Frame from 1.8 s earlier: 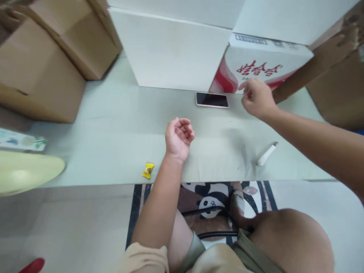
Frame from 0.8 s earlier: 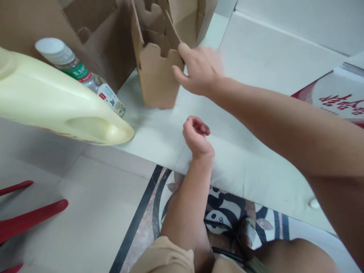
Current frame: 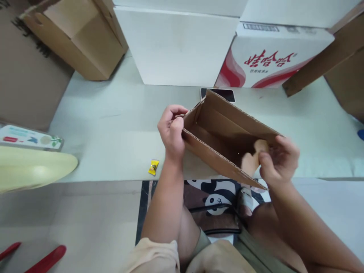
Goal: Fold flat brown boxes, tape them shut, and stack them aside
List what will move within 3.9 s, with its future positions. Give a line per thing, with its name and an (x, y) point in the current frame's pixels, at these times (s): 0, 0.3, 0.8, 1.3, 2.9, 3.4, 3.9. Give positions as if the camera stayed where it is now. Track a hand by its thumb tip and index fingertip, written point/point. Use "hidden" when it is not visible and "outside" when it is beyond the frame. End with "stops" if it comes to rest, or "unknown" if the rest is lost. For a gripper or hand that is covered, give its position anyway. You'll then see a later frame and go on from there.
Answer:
small brown cardboard box: (225, 140) (222, 145) (220, 143) (220, 145) (215, 99) (237, 124) (230, 127)
left hand: (179, 112)/(188, 117) (191, 104)/(200, 111) (206, 111)/(207, 112) (205, 113)/(208, 113) (201, 104)/(204, 118) (222, 137)/(217, 144) (224, 128)/(217, 136)
right hand: (257, 154)/(272, 139) (261, 152)/(271, 142) (266, 157)/(255, 148) (264, 156)/(254, 150) (261, 155)/(270, 129) (281, 156)/(284, 132) (267, 156)/(264, 141)

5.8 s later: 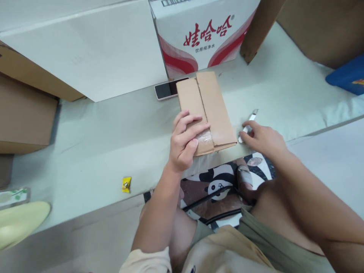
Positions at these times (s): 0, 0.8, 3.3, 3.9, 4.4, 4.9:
small brown cardboard box: (206, 112) (210, 109) (209, 111) (193, 107) (202, 107) (210, 106)
white utility knife: (248, 126) (287, 172) (256, 120) (242, 122) stops
left hand: (195, 140)/(209, 127) (209, 140)/(218, 125) (203, 142)/(211, 126) (168, 127)/(175, 123) (167, 123)/(166, 120) (177, 122)/(175, 118)
right hand: (240, 133)/(242, 130) (265, 175)/(272, 174) (242, 134)/(250, 112) (230, 134)/(230, 125) (232, 139)/(237, 113) (230, 132)/(246, 121)

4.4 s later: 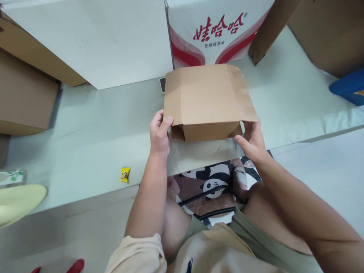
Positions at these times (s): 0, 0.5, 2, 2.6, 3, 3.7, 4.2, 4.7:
small brown cardboard box: (208, 102) (216, 102) (206, 112) (324, 88) outside outside (292, 1) (290, 1)
left hand: (172, 115)/(170, 113) (182, 114)/(179, 111) (142, 104)/(161, 105) (158, 108)/(165, 111) (162, 108)/(168, 113) (154, 109)/(163, 113) (157, 107)/(165, 111) (157, 106)/(167, 110)
right hand: (234, 136)/(241, 112) (233, 130)/(249, 121) (255, 125)/(252, 135) (358, 138)/outside (349, 31)/(362, 33) (261, 46)/(290, 25) (275, 41)/(278, 30) (266, 46)/(281, 33)

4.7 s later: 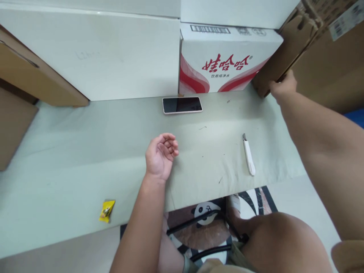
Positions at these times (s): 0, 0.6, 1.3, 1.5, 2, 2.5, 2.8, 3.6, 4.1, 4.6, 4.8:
small brown cardboard box: (39, 73) (39, 73) (39, 73) (39, 73) (16, 63) (85, 130) (172, 176) (204, 157) (194, 166) (203, 177) (204, 170)
left hand: (162, 134)/(172, 138) (165, 134)/(174, 137) (100, 149)/(116, 152) (57, 165)/(70, 169) (31, 175)/(36, 180) outside (89, 163)/(85, 158) (151, 154)/(150, 158) (138, 179)/(139, 178) (181, 182)/(161, 162) (186, 171)/(172, 153)
right hand: (266, 84)/(279, 75) (266, 89)/(287, 77) (159, 120)/(165, 120) (61, 135)/(68, 134) (10, 79)/(7, 77) (100, 157)/(110, 164) (220, 213)/(229, 232) (238, 178)/(261, 155) (242, 183)/(244, 167) (278, 202)/(251, 186) (270, 197)/(245, 179)

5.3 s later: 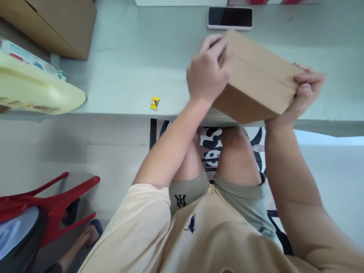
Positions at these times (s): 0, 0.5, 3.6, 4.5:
small brown cardboard box: (255, 78) (255, 78) (268, 51) (244, 73)
white utility knife: (286, 88) (286, 88) (286, 88) (278, 77)
left hand: (227, 51)/(233, 40) (227, 57)/(233, 45) (243, 27)/(234, 1) (263, 6)/outside
right hand: (306, 86)/(295, 83) (311, 89)/(293, 82) (286, 65)/(274, 64) (275, 92)/(269, 82)

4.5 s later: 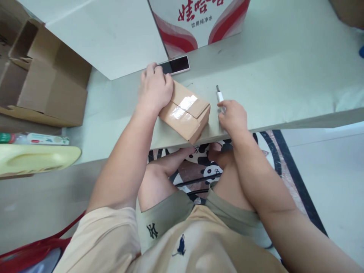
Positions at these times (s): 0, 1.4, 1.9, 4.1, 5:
small brown cardboard box: (182, 110) (186, 108) (188, 109) (147, 128) (162, 114)
white utility knife: (221, 100) (206, 135) (209, 134) (220, 109) (220, 109)
left hand: (166, 73)/(168, 63) (171, 73)/(167, 62) (177, 77)/(170, 78) (127, 162)/(135, 142) (152, 143)/(139, 138)
right hand: (223, 113)/(217, 105) (195, 131)/(193, 131) (195, 131)/(195, 126) (192, 131)/(183, 117) (185, 129)/(194, 100)

